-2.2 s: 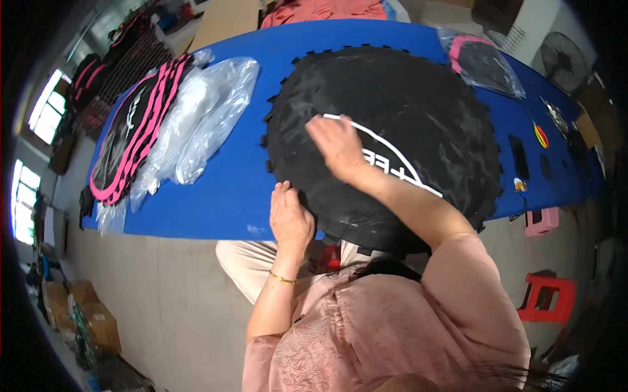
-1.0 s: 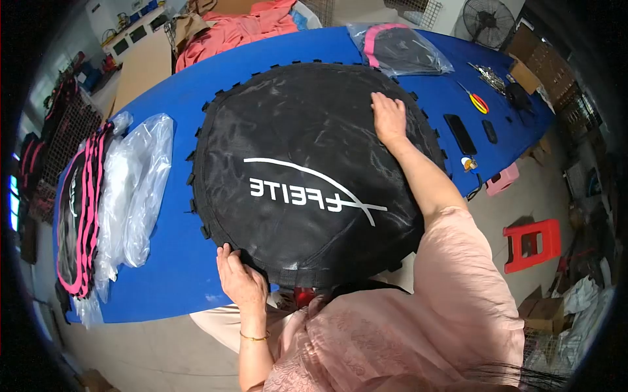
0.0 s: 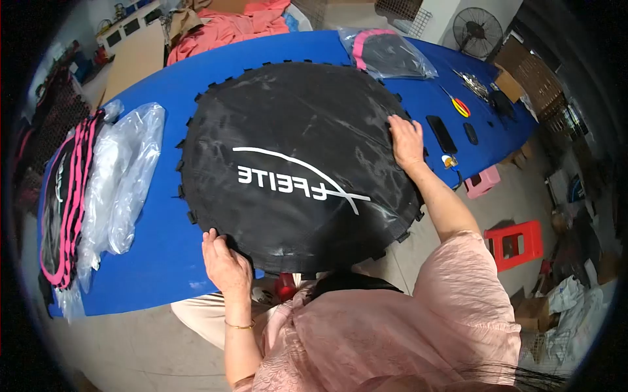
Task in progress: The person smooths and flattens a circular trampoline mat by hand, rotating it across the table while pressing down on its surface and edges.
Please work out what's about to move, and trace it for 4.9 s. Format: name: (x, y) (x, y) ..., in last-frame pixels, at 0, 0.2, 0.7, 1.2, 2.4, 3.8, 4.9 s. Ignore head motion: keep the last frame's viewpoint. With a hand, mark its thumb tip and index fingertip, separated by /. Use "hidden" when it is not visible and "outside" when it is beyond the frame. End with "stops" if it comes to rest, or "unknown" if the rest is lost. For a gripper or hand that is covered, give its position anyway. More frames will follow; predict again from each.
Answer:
right hand: (393, 130)/(391, 117) (385, 120)/(384, 107) (289, 106)/(287, 93) (217, 152)/(209, 138) (319, 93)/(320, 83) (225, 203)/(212, 195) (237, 158)/(227, 144)

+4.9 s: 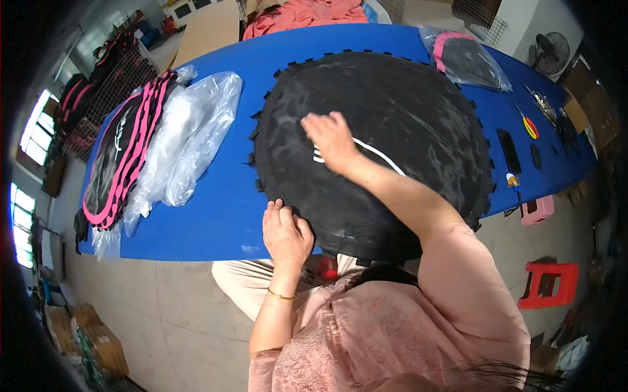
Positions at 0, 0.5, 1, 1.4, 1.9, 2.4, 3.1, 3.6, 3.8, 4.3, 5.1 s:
left hand: (295, 218)/(289, 209) (297, 219)/(289, 209) (297, 219)/(290, 209) (298, 218)/(290, 207) (297, 219)/(289, 205) (311, 221)/(295, 200) (334, 241)/(304, 216) (326, 242)/(305, 217) stops
right hand: (314, 136)/(306, 121) (283, 125)/(275, 114) (256, 132)/(245, 122) (310, 99)/(308, 89) (316, 112)/(307, 101) (391, 157)/(388, 141) (400, 111)/(402, 104) (472, 125)/(475, 120) (451, 111)/(454, 105) (462, 114)/(465, 114) (455, 118)/(461, 108)

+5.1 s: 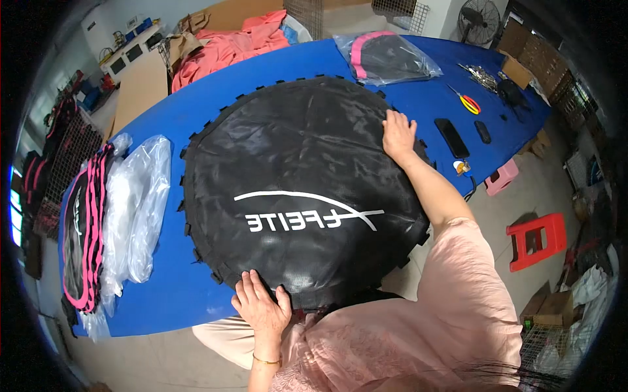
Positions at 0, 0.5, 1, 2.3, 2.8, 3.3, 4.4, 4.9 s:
round black trampoline mat with white logo: (305, 184) (305, 184) (305, 184) (294, 187) (275, 183) (280, 181) (288, 177) (293, 176)
left hand: (279, 287)/(251, 271) (279, 288)/(250, 271) (280, 288)/(253, 271) (240, 265)/(216, 251) (271, 283)/(247, 274) (248, 275)/(224, 262) (256, 274)/(243, 261) (252, 272)/(244, 262)
right hand: (384, 123)/(389, 111) (401, 136)/(406, 122) (400, 128)/(406, 120) (252, 170)/(253, 146) (203, 219)/(195, 196) (202, 193)/(202, 171) (224, 193)/(221, 170) (248, 163)/(248, 144)

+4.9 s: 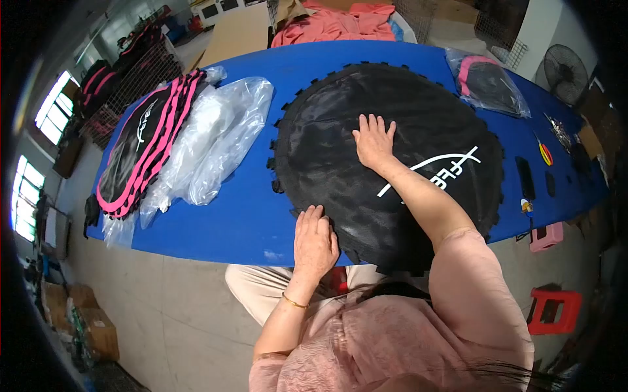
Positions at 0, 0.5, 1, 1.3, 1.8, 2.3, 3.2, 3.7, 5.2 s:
left hand: (330, 230)/(326, 218) (320, 217)/(309, 202) (324, 220)/(309, 200) (324, 220)/(310, 200) (324, 219)/(309, 201) (323, 219)/(309, 201) (304, 192)/(287, 171) (305, 190)/(285, 169) unknown
right hand: (354, 131)/(360, 114) (295, 166)/(296, 144) (293, 109)/(301, 92) (281, 119)/(286, 101) (335, 104)/(342, 90) (282, 126)/(288, 109) (299, 159)/(302, 138) (362, 133)/(371, 117) (373, 102)/(384, 93)

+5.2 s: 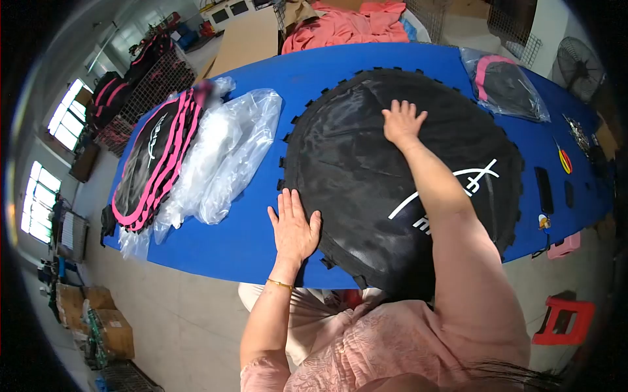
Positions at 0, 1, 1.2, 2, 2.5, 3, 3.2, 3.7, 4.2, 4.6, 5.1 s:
right hand: (385, 113)/(397, 102) (357, 108)/(368, 97) (316, 117)/(326, 102) (398, 122)/(410, 108) (412, 151)/(419, 131) (381, 171)/(384, 150) (407, 141)/(415, 123) (362, 133)/(370, 116) (438, 158)/(445, 139) (424, 123)/(434, 110) (372, 121)/(381, 106)

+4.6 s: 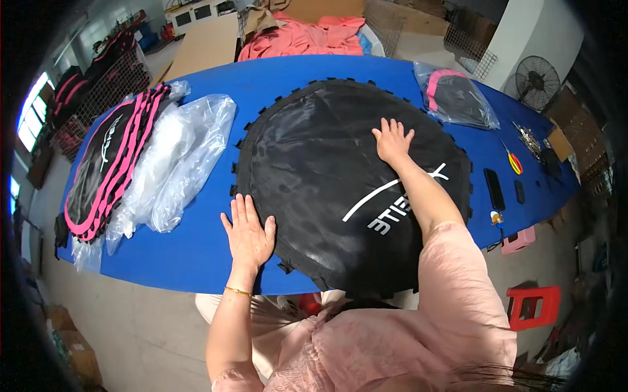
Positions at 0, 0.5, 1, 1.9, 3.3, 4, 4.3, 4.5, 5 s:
right hand: (375, 131)/(385, 118) (324, 128)/(334, 114) (362, 168)/(369, 148) (347, 150)/(359, 134) (242, 182)/(245, 161) (237, 176)/(244, 154) (241, 177)/(249, 157) (266, 177)/(274, 157) (359, 164)/(373, 149)

